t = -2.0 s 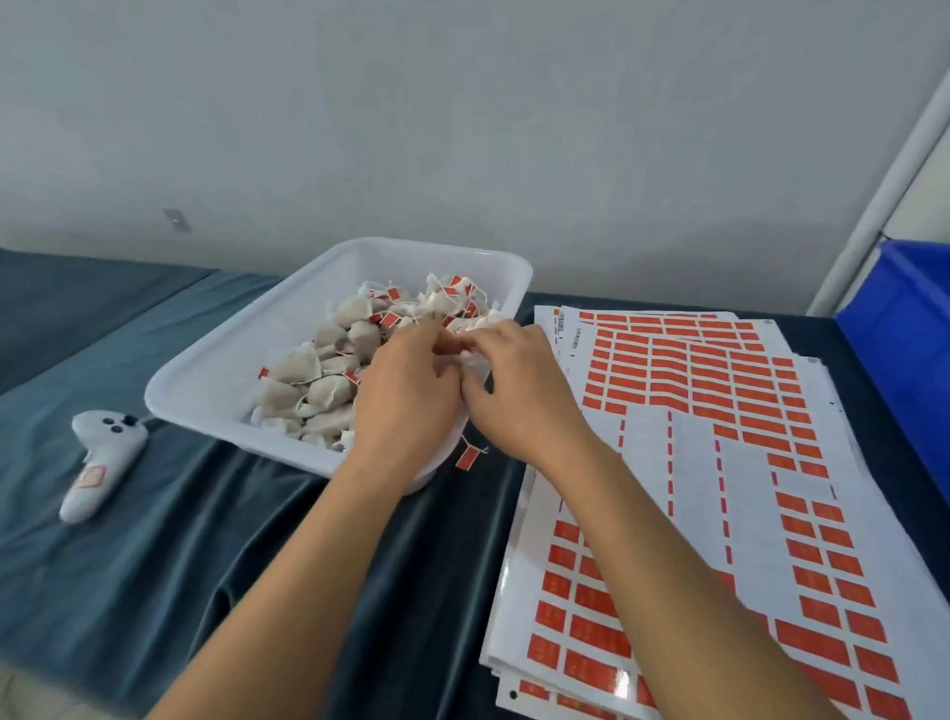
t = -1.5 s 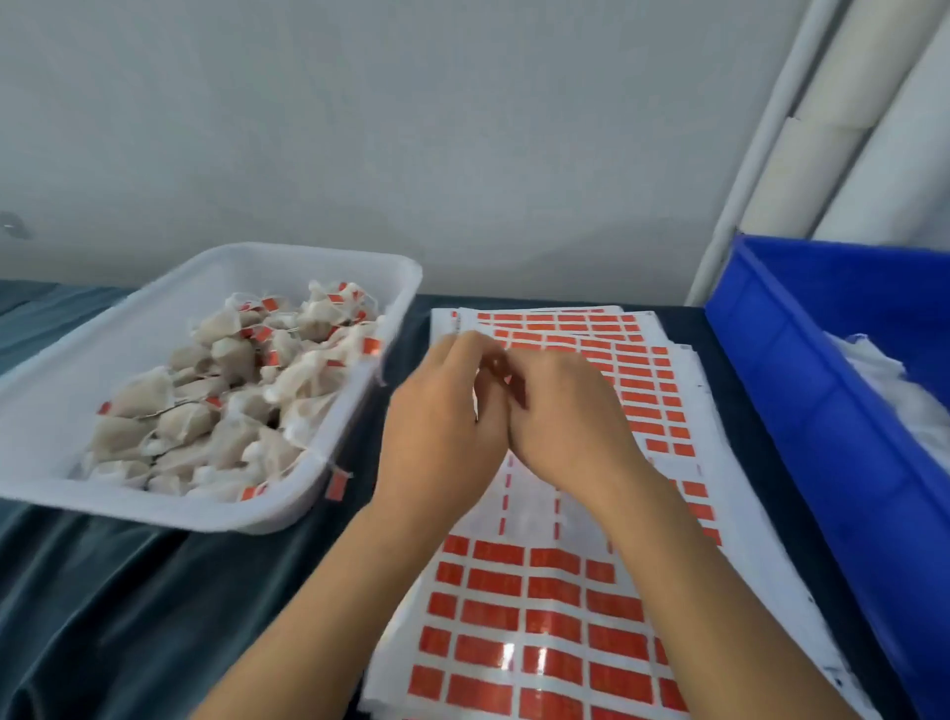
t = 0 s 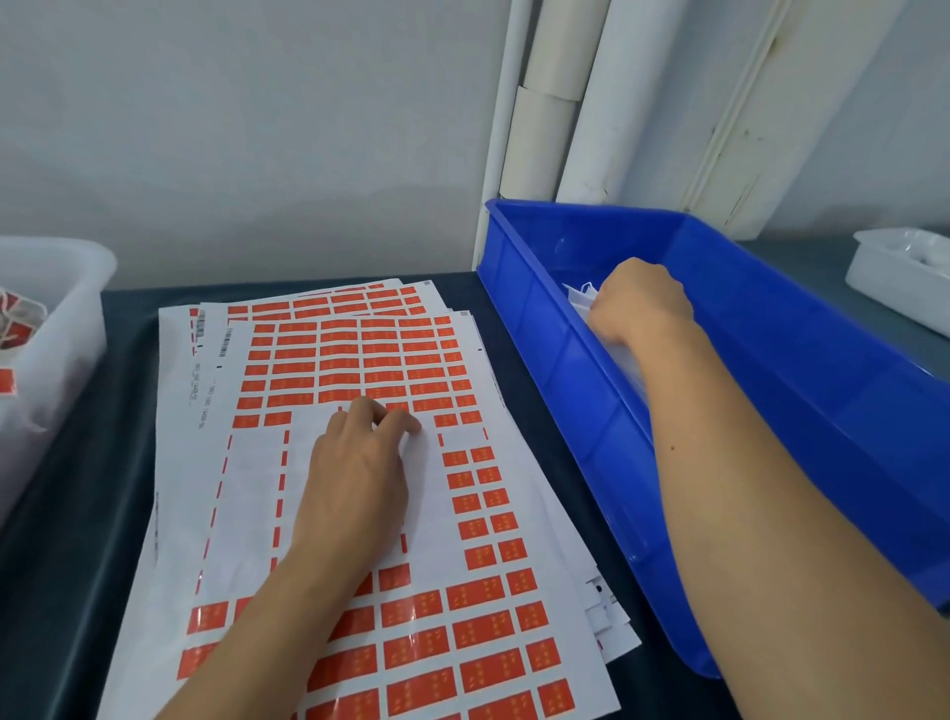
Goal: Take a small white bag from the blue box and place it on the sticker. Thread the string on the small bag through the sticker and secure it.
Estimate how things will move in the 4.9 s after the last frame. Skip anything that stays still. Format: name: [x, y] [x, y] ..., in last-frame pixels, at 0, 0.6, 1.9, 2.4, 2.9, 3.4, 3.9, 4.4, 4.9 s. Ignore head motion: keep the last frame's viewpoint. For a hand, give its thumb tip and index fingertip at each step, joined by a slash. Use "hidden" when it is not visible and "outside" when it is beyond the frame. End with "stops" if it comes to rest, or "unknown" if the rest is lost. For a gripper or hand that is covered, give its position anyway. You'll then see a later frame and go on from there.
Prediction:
small white drawstring bag: [609, 341] [564, 233] [353, 421] [358, 432] [376, 440] [352, 414] [349, 424] [363, 419] [379, 430]
left hand: [419, 452]/[412, 409] [398, 423]/[396, 402] [337, 376]/[330, 363] [372, 390]/[360, 368] [384, 403]/[376, 415] [342, 377]/[348, 397] [353, 384]/[350, 386] [386, 407]/[387, 424] [366, 410]/[373, 441]
right hand: [603, 314]/[613, 306] [587, 200]/[582, 202] [381, 363]/[381, 368] [429, 353]/[428, 366] [460, 343]/[450, 355] [375, 362]/[358, 327] [372, 368]/[378, 374] [403, 354]/[414, 360] [399, 345]/[404, 359]

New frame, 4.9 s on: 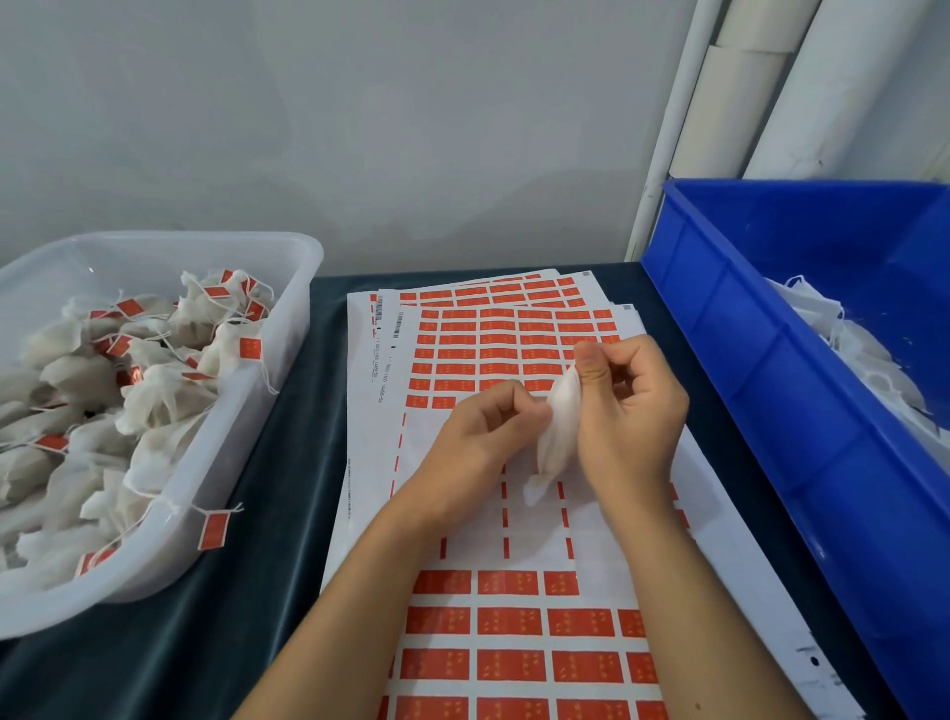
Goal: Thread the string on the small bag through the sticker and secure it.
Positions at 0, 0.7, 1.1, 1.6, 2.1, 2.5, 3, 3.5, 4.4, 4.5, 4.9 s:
small white drawstring bag: [557, 428] [548, 415] [501, 395] [511, 393] [512, 412] [517, 419] [520, 420] [510, 398] [505, 410] [504, 408] [497, 407]
left hand: [542, 405]/[548, 438] [553, 394]/[564, 445] [504, 367]/[535, 381] [522, 384]/[549, 399] [537, 403]/[537, 419] [537, 409]/[545, 421] [539, 407]/[541, 415] [517, 384]/[523, 396] [523, 387]/[533, 420] [521, 389]/[531, 420] [510, 387]/[526, 414]
right hand: [586, 339]/[591, 354] [602, 340]/[604, 355] [565, 347]/[561, 366] [536, 363]/[536, 373] [542, 361]/[535, 379] [542, 362]/[537, 379] [545, 366]/[537, 381] [525, 379]/[514, 388] [522, 374]/[521, 377] [522, 373]/[520, 373] [518, 383]/[520, 378]

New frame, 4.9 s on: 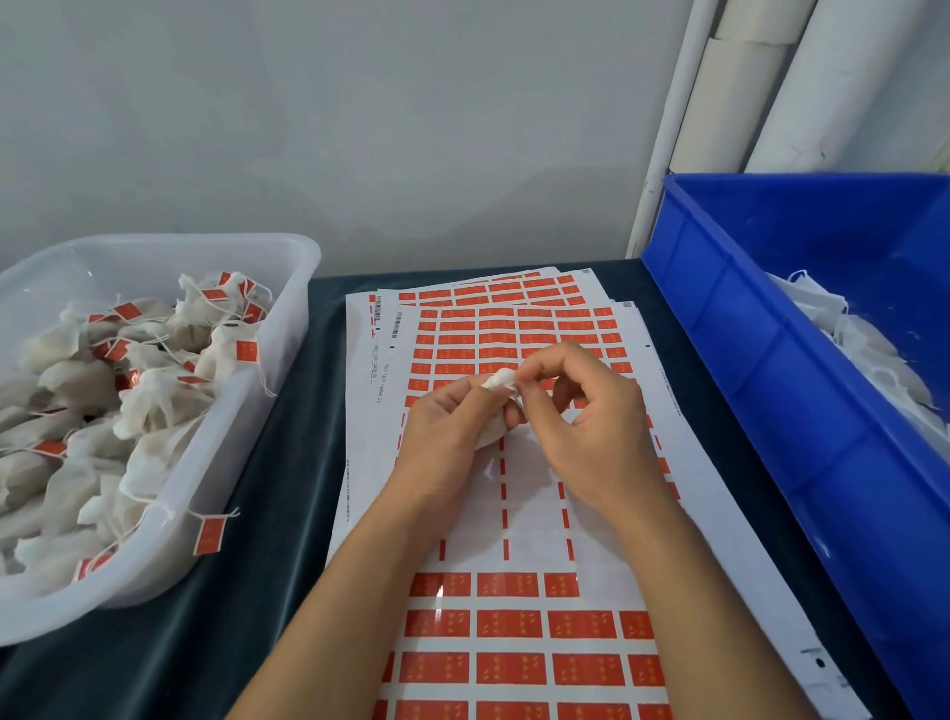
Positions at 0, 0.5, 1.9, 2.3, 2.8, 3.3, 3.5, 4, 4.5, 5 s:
small white drawstring bag: [496, 407] [492, 412] [501, 415] [497, 427] [499, 427] [497, 429] [499, 431] [503, 413] [481, 419] [480, 411]
left hand: [509, 386]/[524, 414] [500, 390]/[509, 426] [513, 393]/[530, 385] [519, 401]/[536, 416] [514, 393]/[528, 400] [514, 394]/[526, 403] [519, 394]/[526, 409] [536, 392]/[544, 407] [496, 384]/[507, 390] [484, 377]/[488, 367]
right hand: [517, 382]/[518, 377] [506, 401]/[515, 389] [530, 375]/[540, 380] [563, 362]/[580, 368] [556, 365]/[557, 361] [544, 369]/[537, 379] [550, 371]/[546, 380] [569, 380]/[569, 377] [589, 357]/[595, 359] [518, 402]/[577, 377]

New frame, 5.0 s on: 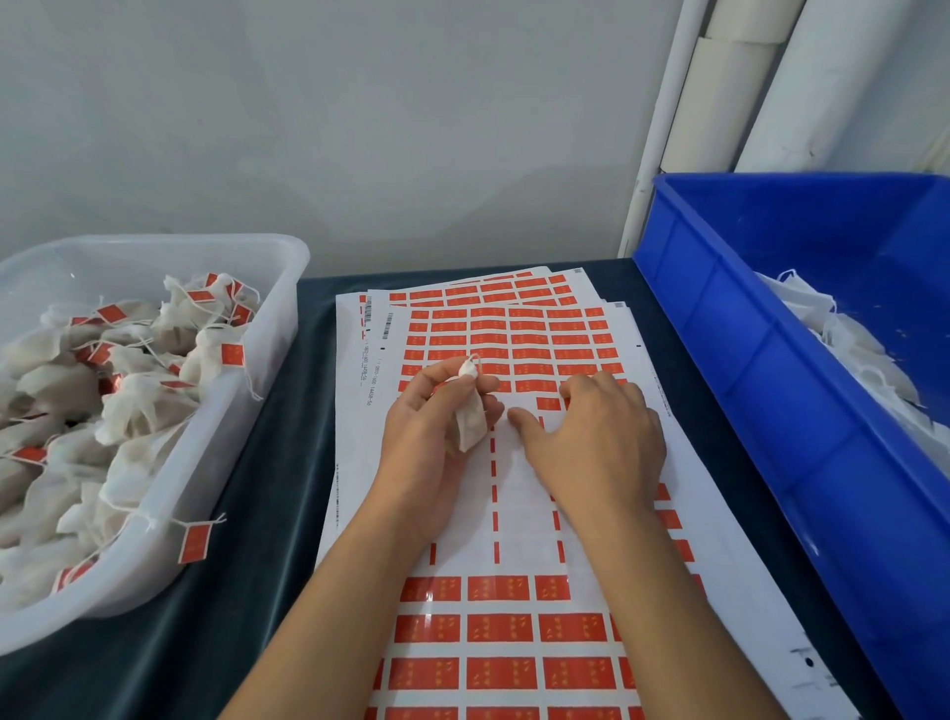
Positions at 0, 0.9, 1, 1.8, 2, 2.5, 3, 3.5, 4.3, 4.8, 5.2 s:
right hand: [509, 403]/[568, 378] [521, 394]/[556, 388] [526, 390]/[557, 388] [518, 391]/[548, 366] [519, 395]/[551, 376] [518, 396]/[549, 371] [517, 401]/[544, 363] [502, 404]/[530, 364] [502, 426]/[515, 383] [504, 421]/[512, 380] [512, 415]/[517, 371]

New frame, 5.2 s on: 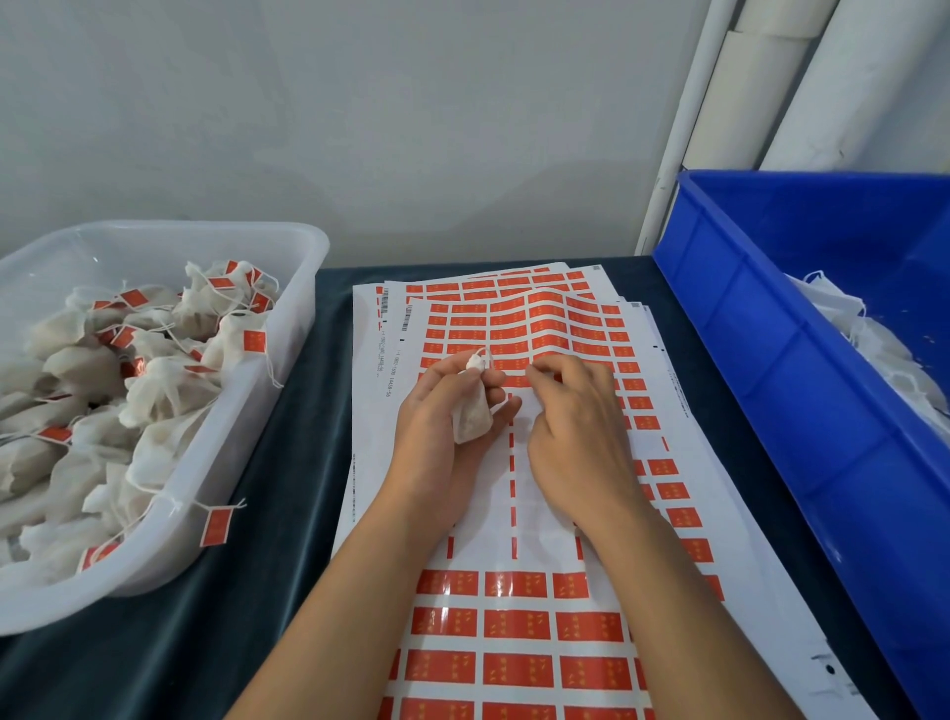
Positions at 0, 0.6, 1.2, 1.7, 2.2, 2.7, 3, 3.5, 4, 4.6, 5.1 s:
small white drawstring bag: [472, 407] [473, 408] [472, 408] [474, 407] [474, 409] [474, 410] [503, 421] [502, 446] [508, 449] stops
red sticker: hidden hidden [562, 370] [563, 371] [564, 373] [565, 375] [554, 382] [561, 421] hidden hidden [561, 396]
left hand: [481, 372]/[486, 361] [482, 374]/[486, 365] [483, 374]/[486, 364] [482, 374]/[487, 363] [482, 373]/[484, 361] [486, 370]/[492, 364] [516, 371]/[510, 374] [495, 359]/[514, 373] [501, 364]/[528, 373] [523, 369]/[547, 385] [512, 377]/[534, 404]
right hand: [529, 411]/[535, 366] [532, 397]/[533, 351] [567, 367]/[564, 334] [523, 400]/[531, 372] [543, 386]/[533, 349] [553, 374]/[557, 320] [562, 361]/[568, 316] [555, 358]/[531, 381] [521, 364]/[509, 355] [538, 355]/[528, 363] [568, 341]/[557, 355]

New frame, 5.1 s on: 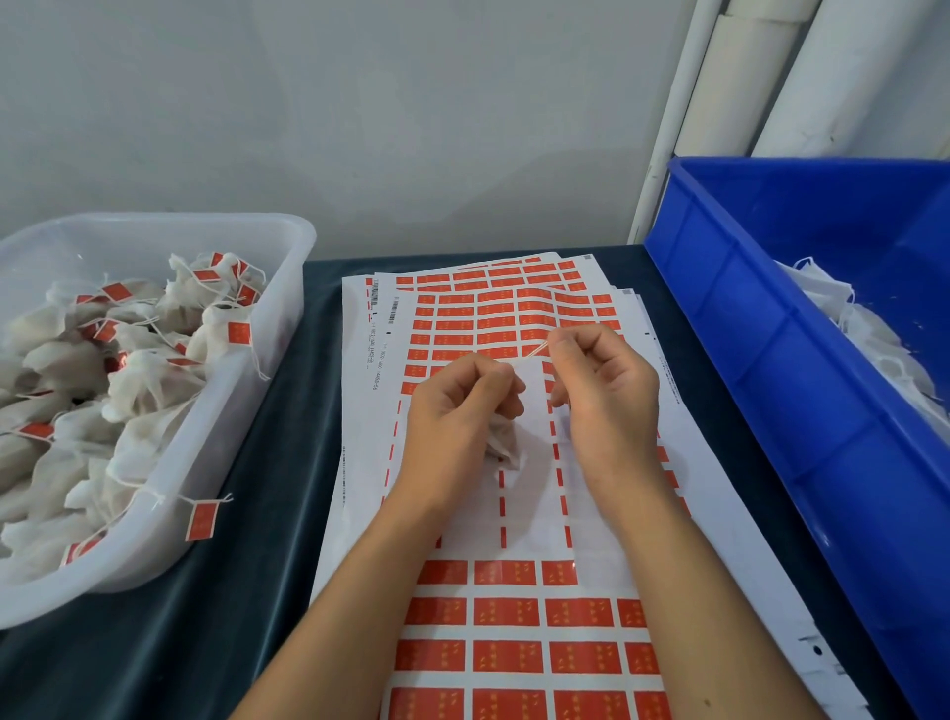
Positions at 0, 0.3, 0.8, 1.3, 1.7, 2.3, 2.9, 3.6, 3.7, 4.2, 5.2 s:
red sticker: [551, 384] [553, 370] [554, 371] [556, 375] [548, 358] [538, 343] [545, 336] [520, 363] [519, 363] [512, 363] [514, 356]
left hand: [501, 367]/[524, 393] [496, 360]/[518, 377] [520, 373]/[536, 393] [491, 357]/[509, 371] [491, 352]/[511, 371] [491, 354]/[511, 371] [493, 357]/[509, 373] [505, 365]/[519, 382] [505, 366]/[520, 383] [503, 368]/[519, 390] [513, 371]/[527, 390]
right hand: [557, 329]/[546, 344] [564, 327]/[553, 337] [570, 326]/[555, 338] [569, 334]/[573, 320] [564, 335]/[581, 314] [550, 336]/[562, 308] [555, 334]/[549, 322] [526, 350]/[518, 344] [526, 350]/[517, 344] [520, 353]/[513, 345] [526, 349]/[522, 346]

